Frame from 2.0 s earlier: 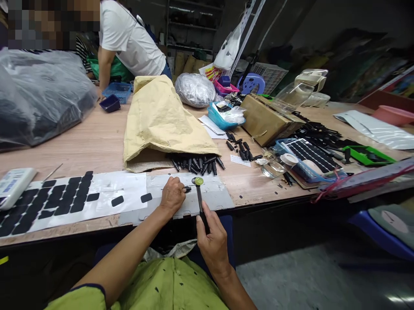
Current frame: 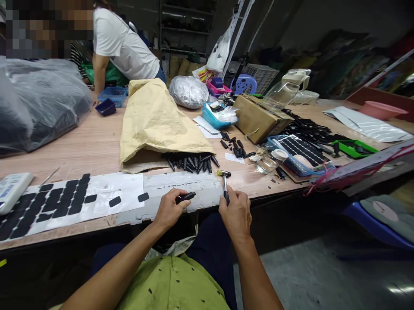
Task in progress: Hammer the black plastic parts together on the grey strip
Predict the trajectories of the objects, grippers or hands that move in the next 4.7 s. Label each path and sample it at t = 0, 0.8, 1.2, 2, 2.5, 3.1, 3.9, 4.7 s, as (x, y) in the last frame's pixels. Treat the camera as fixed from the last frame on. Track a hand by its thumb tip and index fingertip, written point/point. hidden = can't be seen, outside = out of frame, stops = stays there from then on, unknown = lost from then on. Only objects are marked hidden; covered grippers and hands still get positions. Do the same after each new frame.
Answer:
small mallet with yellow tip and black handle: (225, 187) (226, 196) (226, 196) (226, 196) (226, 196) (226, 196) (226, 190) (210, 202)
black plastic pen-shaped part: (186, 197) (193, 211) (194, 218) (191, 218) (184, 221) (166, 233) hidden hidden
black plastic pen-shaped part: hidden hidden hidden hidden hidden hidden (168, 164) (182, 190)
left hand: (188, 201)/(189, 195) (197, 219)/(197, 220) (193, 221)/(197, 222) (192, 224)/(196, 220) (188, 227)/(190, 225) (167, 239)/(169, 233) (170, 169)/(167, 167) (182, 193)/(182, 189)
right hand: (221, 196)/(223, 185) (193, 214)/(192, 208) (194, 220)/(192, 216) (193, 223)/(192, 209) (191, 228)/(187, 217) (190, 241)/(184, 235) (221, 204)/(227, 198) (207, 218)/(207, 208)

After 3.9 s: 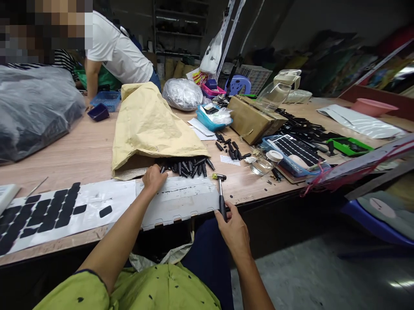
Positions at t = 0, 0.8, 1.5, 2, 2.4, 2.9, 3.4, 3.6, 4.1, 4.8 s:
small mallet with yellow tip and black handle: (221, 195) (204, 209) (187, 213) (214, 200) (213, 199) (212, 198) (214, 198) (215, 199) (201, 204) (182, 211)
black plastic pen-shaped part: (162, 170) (176, 196) (175, 195) (176, 195) (177, 201) hidden hidden hidden hidden hidden
black plastic pen-shaped part: hidden hidden hidden hidden hidden hidden (171, 167) (172, 180) (175, 193) (175, 193)
left hand: (164, 174)/(161, 173) (176, 199)/(177, 196) (176, 199)/(178, 196) (176, 197)/(177, 196) (176, 203)/(177, 205) (174, 227)/(174, 220) (174, 168)/(170, 166) (172, 184)/(170, 181) (174, 196)/(175, 193) (174, 197)/(176, 196)
right hand: (217, 210)/(222, 203) (202, 226)/(202, 215) (193, 229)/(190, 213) (216, 215)/(217, 202) (216, 215)/(217, 201) (216, 214)/(216, 200) (217, 214)/(216, 199) (217, 214)/(217, 199) (204, 219)/(205, 203) (189, 227)/(185, 209)

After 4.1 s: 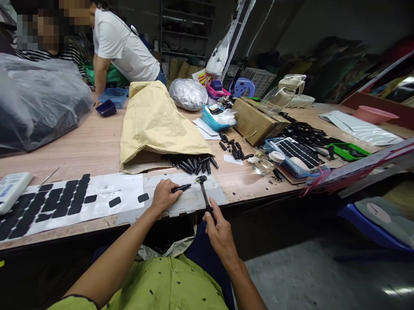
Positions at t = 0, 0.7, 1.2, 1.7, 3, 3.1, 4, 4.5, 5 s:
small mallet with yellow tip and black handle: (206, 199) (189, 204) (216, 197) (215, 195) (215, 195) (216, 195) (201, 200) (193, 201) hidden
black plastic pen-shaped part: (181, 188) (181, 188) (182, 188) (179, 221) hidden hidden hidden hidden hidden
black plastic pen-shaped part: hidden hidden hidden hidden hidden (190, 169) (183, 186) stops
left hand: (180, 191)/(181, 188) (179, 191)/(181, 191) (180, 192)/(180, 189) (175, 226)/(178, 220) (187, 170)/(190, 167) (189, 173)/(190, 169) (183, 189)/(183, 186) (183, 190)/(183, 187) (183, 191)/(182, 180)
right hand: (209, 213)/(210, 198) (195, 219)/(191, 203) (218, 212)/(218, 199) (219, 213)/(219, 199) (220, 213)/(219, 200) (220, 213)/(219, 200) (205, 217)/(206, 203) (197, 217)/(195, 202) unknown

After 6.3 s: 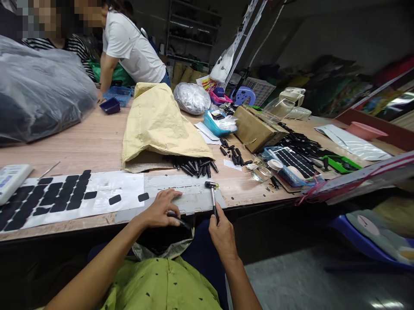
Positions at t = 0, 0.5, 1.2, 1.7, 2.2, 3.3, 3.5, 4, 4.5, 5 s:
small mallet with yellow tip and black handle: (213, 201) (213, 200) (214, 200) (214, 201) (200, 201) (194, 200) (213, 196) (225, 199) stops
black plastic pen-shaped part: hidden hidden (195, 168) (182, 187) (181, 186) (181, 186) (181, 186) (183, 196) hidden hidden
left hand: (179, 223)/(179, 219) (179, 207)/(180, 205) (192, 171)/(193, 169) (182, 190)/(181, 187) (180, 188)/(181, 186) (179, 188)/(180, 186) (179, 188)/(179, 186) (182, 199)/(182, 196) (176, 224)/(179, 216) (185, 174)/(188, 174)
right hand: (215, 216)/(216, 203) (215, 216)/(216, 203) (215, 216)/(215, 203) (213, 216)/(216, 203) (201, 216)/(202, 203) (195, 213)/(196, 201) (214, 210)/(216, 200) (224, 212)/(227, 200) stops

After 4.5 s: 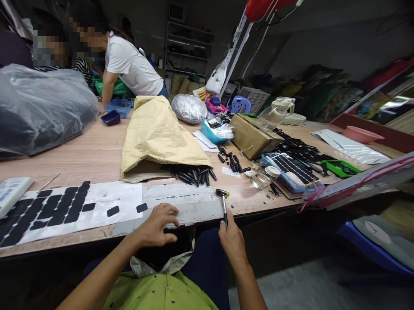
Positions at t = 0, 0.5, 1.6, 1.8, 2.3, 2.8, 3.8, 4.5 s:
small mallet with yellow tip and black handle: (224, 208) (224, 207) (193, 208) (191, 208) (191, 207) (202, 207) (222, 206) (222, 206)
left hand: (175, 236)/(178, 227) (184, 183)/(187, 182) (180, 195)/(180, 193) (180, 195)/(181, 192) (180, 196)/(181, 193) (180, 197)/(180, 192) (157, 250)/(163, 250) (202, 177)/(194, 179)
right hand: (224, 221)/(227, 209) (224, 221)/(227, 209) (196, 221)/(195, 208) stops

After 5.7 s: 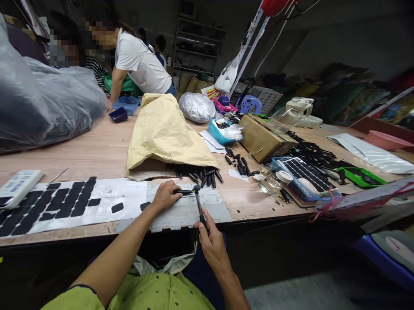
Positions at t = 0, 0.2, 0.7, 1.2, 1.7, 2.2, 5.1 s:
small mallet with yellow tip and black handle: (200, 208) (196, 206) (193, 206) (195, 205) (208, 209) stops
left hand: (180, 194)/(181, 192) (181, 193)/(182, 192) (181, 193)/(182, 192) (181, 194)/(181, 192) (181, 194)/(180, 192) (183, 194)/(180, 191) (171, 165)/(167, 167)
right hand: (201, 223)/(201, 208) (197, 221)/(197, 205) (194, 221)/(194, 205) (196, 218)/(197, 204) (211, 222)/(211, 210) stops

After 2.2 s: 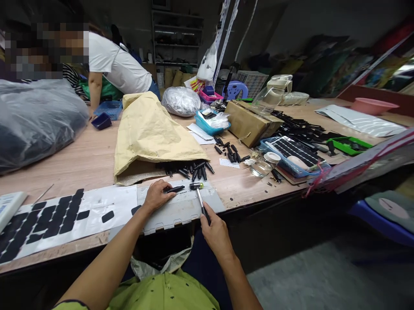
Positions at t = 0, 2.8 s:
left hand: (174, 192)/(172, 190) (160, 166)/(157, 168)

